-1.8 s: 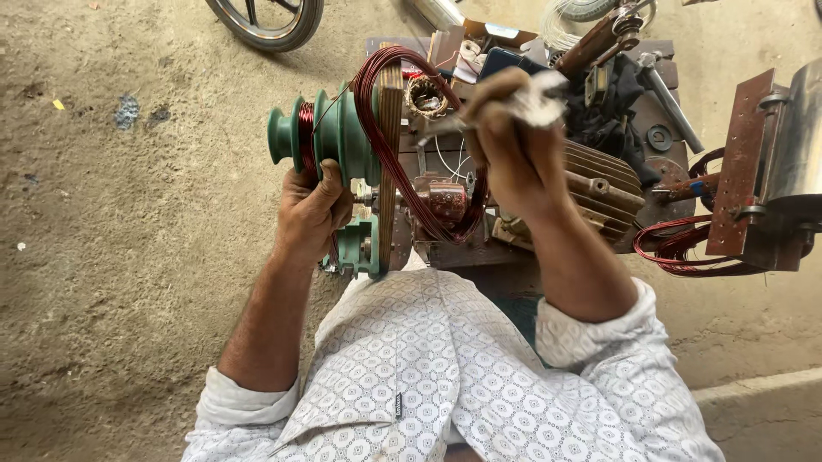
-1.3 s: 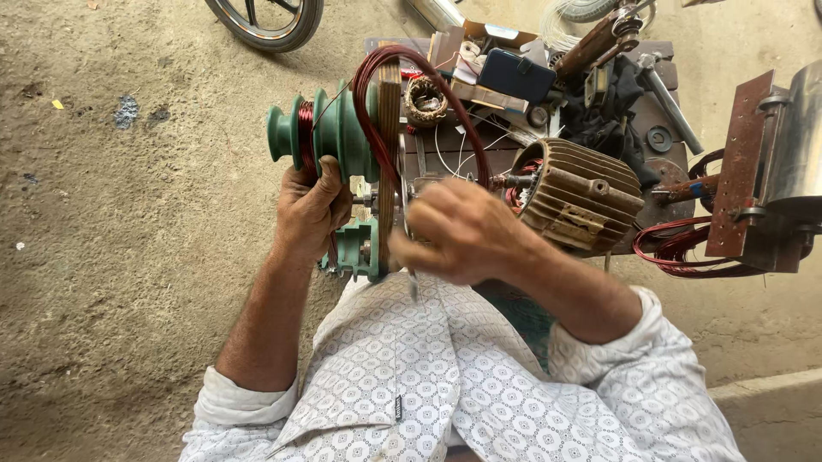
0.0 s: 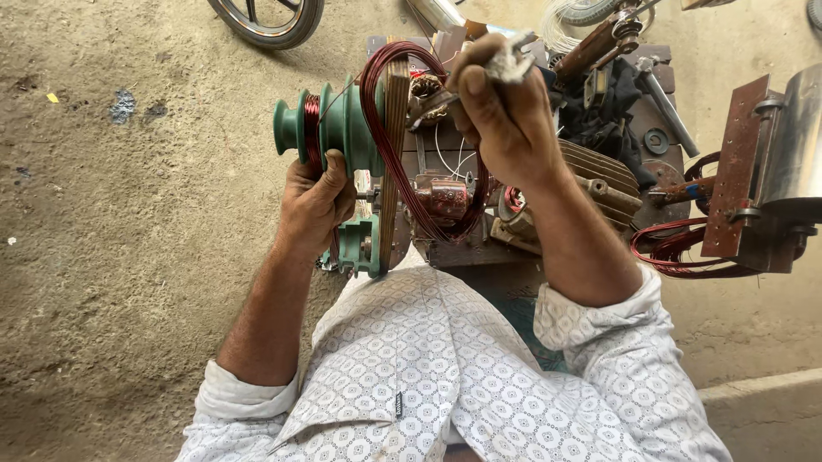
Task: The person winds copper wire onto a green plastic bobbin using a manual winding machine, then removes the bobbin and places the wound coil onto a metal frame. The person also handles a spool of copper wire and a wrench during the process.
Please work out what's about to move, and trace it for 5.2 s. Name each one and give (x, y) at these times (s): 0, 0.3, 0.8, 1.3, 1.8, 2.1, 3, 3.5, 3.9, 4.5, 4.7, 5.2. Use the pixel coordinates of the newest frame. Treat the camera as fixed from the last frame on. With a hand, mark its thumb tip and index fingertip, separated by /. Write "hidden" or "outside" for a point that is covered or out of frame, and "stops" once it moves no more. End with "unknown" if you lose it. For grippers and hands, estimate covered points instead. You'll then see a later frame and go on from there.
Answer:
green stepped plastic bobbin: (331, 127) (331, 129) (329, 128) (327, 128) (324, 127) (322, 131) (333, 145) (338, 152) (329, 155) stops
steel wrench: (478, 77) (416, 200) (471, 97) (475, 91) (585, 197) (482, 244) hidden hidden hidden hidden hidden hidden
large copper wire coil: (421, 141) (421, 141) (421, 141) (421, 141) (421, 141) (421, 141) (428, 164) (430, 171) (424, 172) stops
small copper wire coil: (312, 141) (314, 143) (311, 141) (307, 138) (304, 136) (305, 140) (313, 153) (319, 157) (311, 157) (299, 155) stops
wooden winding arm with holes: (392, 160) (392, 160) (392, 160) (392, 160) (392, 160) (392, 160) (397, 177) (403, 186) (396, 185) (391, 176) (393, 172) (397, 170)
left hand: (331, 159)/(336, 188) (335, 161)/(340, 184) (331, 158)/(343, 179) (328, 158)/(340, 181) (327, 161)/(342, 167) (328, 165)/(348, 169) (341, 185)/(356, 177) (351, 197)/(364, 196) (344, 198)/(354, 193) stops
right hand: (476, 74)/(449, 82) (399, 231)/(416, 213) (443, 100)/(429, 112) (461, 99)/(443, 101) (596, 232)/(588, 212) (475, 233)/(481, 227) (421, 129)/(402, 151) (426, 155)/(412, 152) (415, 160)/(404, 151) (414, 142)/(394, 155) (412, 147)/(396, 154) (417, 154)/(395, 167)

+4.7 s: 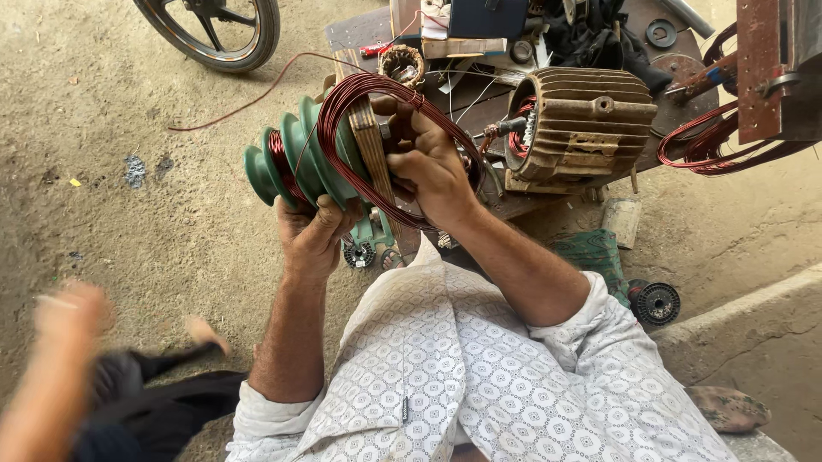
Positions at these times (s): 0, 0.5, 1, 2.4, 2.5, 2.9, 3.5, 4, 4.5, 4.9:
green stepped plastic bobbin: (302, 160) (303, 160) (314, 159) (331, 174) (326, 170) (333, 174) (347, 167) (326, 159) (293, 189) (354, 136)
large copper wire coil: (399, 150) (402, 149) (414, 149) (471, 244) (461, 260) (478, 258) (478, 243) (467, 243) (467, 248) (490, 232)
small copper wire coil: (284, 171) (285, 170) (295, 169) (304, 187) (298, 186) (309, 188) (335, 184) (318, 182) (281, 211) (341, 155)
wooden winding arm with holes: (372, 160) (375, 157) (386, 155) (405, 117) (405, 117) (405, 117) (405, 117) (405, 117) (405, 117) (418, 88)
left hand: (329, 204)/(340, 196) (332, 202)/(342, 195) (340, 203)/(350, 194) (354, 226)/(348, 193) (349, 222)/(343, 188) (359, 217)/(357, 195) (362, 181)/(376, 187) (335, 168)/(354, 179) (319, 202)/(329, 204) (392, 190)/(379, 160)
right hand: (392, 126)/(378, 137) (398, 131)/(381, 151) (401, 139)/(390, 118) (452, 192)/(457, 170) (444, 249)/(441, 209) (451, 176)/(456, 160) (443, 163)/(442, 154) (416, 173)/(414, 167) (421, 181)/(424, 164) (471, 144)/(478, 118)

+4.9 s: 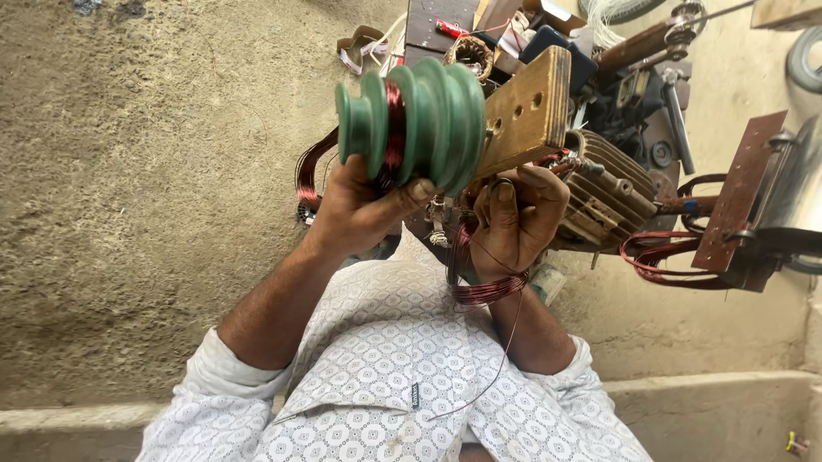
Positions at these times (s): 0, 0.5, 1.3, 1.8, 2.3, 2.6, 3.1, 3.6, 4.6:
green stepped plastic bobbin: (411, 124) (429, 121) (347, 145) (323, 128) (314, 124) (325, 120) (340, 118) stops
large copper wire coil: (485, 269) (503, 257) (466, 266) (461, 243) (452, 246) (464, 250) (471, 257) (471, 257) (480, 252)
small copper wire coil: (389, 135) (407, 130) (316, 145) (292, 130) (283, 124) (293, 121) (310, 116) (303, 115) (310, 115)
wooden winding arm with holes: (514, 126) (527, 132) (442, 143) (410, 132) (406, 125) (411, 124) (426, 127) stops
left hand: (422, 193)/(421, 158) (436, 184)/(441, 157) (348, 196)/(357, 189) (319, 181)/(338, 168) (317, 177)/(334, 162) (327, 167)/(341, 160) (340, 162)/(351, 168) stops
right hand: (508, 187)/(525, 168) (539, 161)/(561, 143) (457, 161)/(455, 140) (417, 143)/(413, 121) (423, 169)/(445, 135) (437, 152)/(448, 129) (441, 141)/(444, 123) (438, 140)/(438, 112) (423, 143)/(437, 118)

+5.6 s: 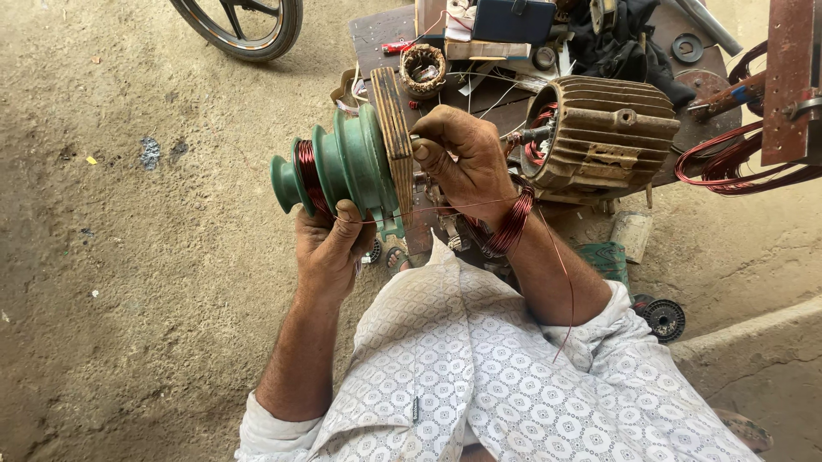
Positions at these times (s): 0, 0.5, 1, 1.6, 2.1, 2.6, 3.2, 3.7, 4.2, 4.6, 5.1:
green stepped plastic bobbin: (333, 168) (331, 168) (334, 168) (337, 163) (344, 162) (350, 160) (347, 153) (358, 157) (306, 193) (327, 160) (333, 161)
large copper wire coil: (505, 226) (505, 225) (507, 222) (506, 218) (511, 218) (522, 223) (503, 266) (482, 267) (498, 227) (483, 207) (466, 190)
small copper wire coil: (311, 178) (310, 179) (311, 179) (313, 174) (327, 173) (336, 171) (337, 166) (347, 177) (320, 202) stops
wooden winding arm with holes: (396, 148) (396, 147) (397, 145) (398, 137) (410, 132) (421, 128) (411, 123) (335, 159) (366, 222) (394, 169) (396, 165)
left hand: (347, 208)/(363, 211) (346, 208)/(360, 209) (351, 207)/(368, 201) (355, 199)/(374, 198) (381, 194)/(390, 202) (391, 190)/(398, 198) (371, 194)/(342, 152) (391, 218)/(343, 178) (506, 271)/(492, 246) (472, 255)/(469, 245) (466, 250)/(473, 245)
right hand: (420, 151)/(416, 143) (428, 142)/(417, 171) (427, 144)/(420, 131) (424, 126)/(408, 155) (447, 118)/(430, 143) (462, 120)/(438, 127) (444, 154)/(469, 150) (432, 131)/(438, 120) (386, 88)/(399, 50) (403, 149)/(425, 73) (479, 265)/(454, 271)

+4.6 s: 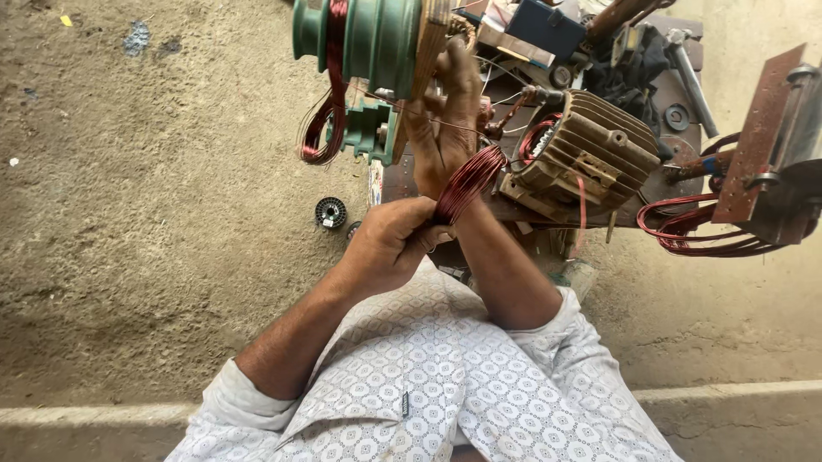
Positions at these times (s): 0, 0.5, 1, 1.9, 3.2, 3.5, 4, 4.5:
green stepped plastic bobbin: (360, 35) (365, 38) (365, 38) (393, 46) (380, 43) stops
large copper wire coil: (470, 186) (460, 164) (487, 205) (498, 233) (422, 216) (444, 243) (368, 235) (282, 208)
small copper wire coil: (329, 90) (329, 90) (329, 90) (331, 69) (359, 240) (383, 232) (300, 227) (174, 228)
left hand: (445, 230)/(445, 220) (443, 217)/(451, 216) (357, 103)/(340, 61) (392, 53)/(413, 66) (420, 213)/(443, 206) (422, 208)/(439, 202) (396, 253)/(435, 237) (402, 149)/(393, 90)
right hand: (414, 102)/(457, 38) (448, 243)/(420, 246) (434, 268)/(411, 265) (431, 282)/(410, 275) (364, 272)/(381, 263) (386, 276)/(383, 259) (324, 288)/(358, 260) (290, 264)/(308, 246)

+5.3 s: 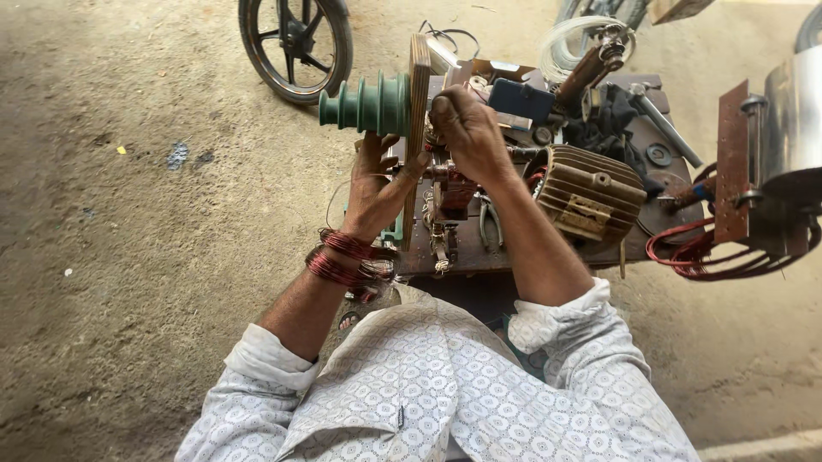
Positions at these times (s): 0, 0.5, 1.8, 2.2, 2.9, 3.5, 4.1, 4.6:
green stepped plastic bobbin: (369, 107) (351, 107) (293, 127) (285, 130) (301, 128) (344, 122) (346, 120) (331, 128)
steel wrench: hidden hidden hidden hidden hidden (531, 231) (420, 174) hidden
large copper wire coil: (353, 248) (360, 255) (339, 271) (333, 262) (340, 261) (360, 261) (360, 258) (354, 258)
small copper wire coil: (342, 272) (355, 280) (324, 298) (319, 289) (321, 285) (344, 282) (344, 277) (337, 276)
wooden winding arm with holes: (415, 141) (405, 140) (370, 139) (359, 144) (371, 140) (396, 127) (398, 116) (389, 127)
pliers: (489, 221) (489, 221) (472, 205) (469, 198) (477, 221) (493, 209) (493, 209) hidden
left hand: (424, 160)/(396, 127) (359, 135)/(366, 125) (333, 174)/(302, 148) (326, 167)/(289, 148) (345, 168)/(307, 145) (395, 177)/(381, 159) (396, 173)/(387, 163) (382, 177)/(359, 151)
right hand: (440, 102)/(433, 113) (406, 110)/(402, 112) (451, 223)/(465, 208) (462, 201)/(467, 199) (452, 231)/(467, 229) (530, 244)/(537, 243) (412, 203)/(423, 206) (410, 91)/(418, 76)

